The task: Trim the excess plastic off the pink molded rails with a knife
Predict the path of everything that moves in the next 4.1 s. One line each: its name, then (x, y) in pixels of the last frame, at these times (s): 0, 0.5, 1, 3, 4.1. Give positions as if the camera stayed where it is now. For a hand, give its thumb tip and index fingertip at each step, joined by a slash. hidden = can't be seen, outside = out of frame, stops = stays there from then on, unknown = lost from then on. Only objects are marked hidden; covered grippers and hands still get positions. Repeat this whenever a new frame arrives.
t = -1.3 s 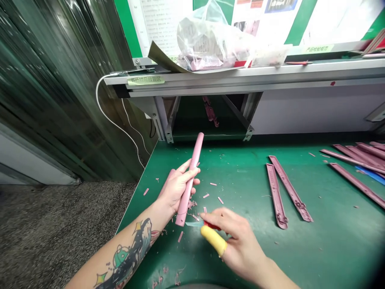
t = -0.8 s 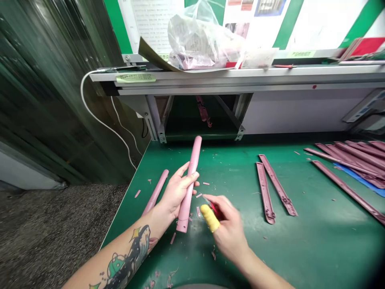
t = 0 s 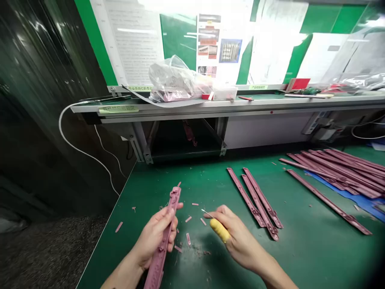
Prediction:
red-handled trimming knife: (209, 215) (205, 213) (217, 220) (202, 225) (172, 260)
pink molded rail: (163, 241) (176, 247) (173, 243) hidden (174, 246)
left hand: (174, 208)/(178, 203) (187, 223)/(189, 212) (188, 234)/(188, 209) unknown
right hand: (219, 223)/(208, 222) (209, 220)/(203, 212) (213, 231)/(207, 222) (204, 225)/(205, 225) (171, 270)/(184, 269)

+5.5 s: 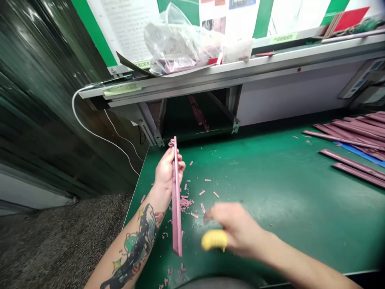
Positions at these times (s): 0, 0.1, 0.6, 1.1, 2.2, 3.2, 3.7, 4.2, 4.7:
red-handled trimming knife: (209, 217) (211, 183) (207, 177) (231, 198) (215, 209) (205, 210) (217, 213) (214, 205) (215, 201)
pink molded rail: (176, 197) (180, 212) (192, 217) (171, 205) (130, 161) (166, 170) (158, 192) (154, 217) (150, 228)
left hand: (177, 150)/(178, 147) (184, 159)/(185, 155) (194, 182)/(200, 177) (164, 187)/(177, 177) (137, 172)/(153, 153) (182, 204)/(208, 199) (183, 207)/(202, 188) (189, 220)/(201, 195) (191, 219)/(201, 196)
right hand: (202, 251)/(207, 231) (204, 210)/(206, 195) (197, 189)/(209, 184) (227, 204)/(217, 192) (200, 221)/(198, 206) (198, 228)/(215, 211) (206, 219)/(219, 212) (211, 210)/(219, 209) (204, 207)/(219, 205)

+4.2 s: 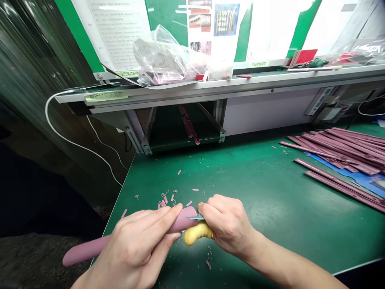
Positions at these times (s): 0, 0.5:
pink molded rail: (132, 236) (127, 249)
right hand: (195, 224)/(204, 221) (188, 221)/(204, 216)

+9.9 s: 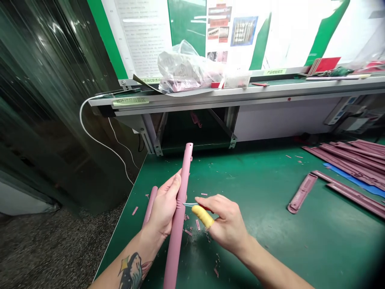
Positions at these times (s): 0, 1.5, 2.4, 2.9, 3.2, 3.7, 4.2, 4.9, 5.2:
red-handled trimming knife: (200, 206) (218, 181) (220, 173) (206, 176) (190, 220) (202, 214) (213, 181) (199, 197) (193, 198)
pink molded rail: (179, 216) (187, 212) (184, 215) (187, 219) (184, 223) (175, 200) (185, 215) (179, 230) (172, 234)
left hand: (183, 174)/(184, 168) (199, 202)/(197, 187) (191, 195)/(194, 188) (194, 199)/(195, 190) (195, 185)/(196, 176) (179, 166)/(181, 159) (187, 199)/(192, 187) (180, 220)/(189, 202) (175, 222)/(184, 205)
right hand: (196, 210)/(193, 202) (216, 185)/(210, 172) (222, 181)/(213, 175) (198, 187)/(210, 184) (186, 227)/(198, 226) (205, 220)/(196, 222) (212, 191)/(201, 188) (186, 201)/(193, 218) (182, 205)/(189, 207)

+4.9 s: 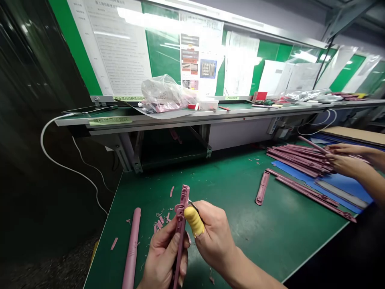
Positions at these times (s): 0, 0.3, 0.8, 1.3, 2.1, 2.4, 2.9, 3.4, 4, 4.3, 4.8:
red-handled trimming knife: (194, 207) (189, 209) (199, 215) (189, 250) (183, 247) (189, 233) (198, 229) (183, 233) (184, 230) (185, 223) (180, 221)
pink molded rail: (179, 243) (174, 249) (163, 255) (114, 215) (72, 220) (90, 213) (129, 255) (120, 208) (108, 276) outside (131, 278)
left hand: (180, 232)/(184, 215) (176, 236)/(179, 219) (155, 257)/(175, 250) (143, 244)/(149, 202) (76, 239)/(112, 197) (85, 213)/(109, 187) (167, 260)/(180, 231) (148, 233)/(171, 221) (160, 251)/(171, 216) (166, 252)/(169, 216) (172, 239)/(172, 211)
right hand: (186, 213)/(191, 228) (183, 217)/(186, 219) (202, 222)/(192, 209) (190, 255)/(184, 257) (166, 259)/(164, 256) (167, 244)/(169, 237) (179, 242)/(182, 248) (179, 265)/(181, 237) (184, 231)/(189, 229) (181, 226)/(185, 223) (178, 223)/(184, 230)

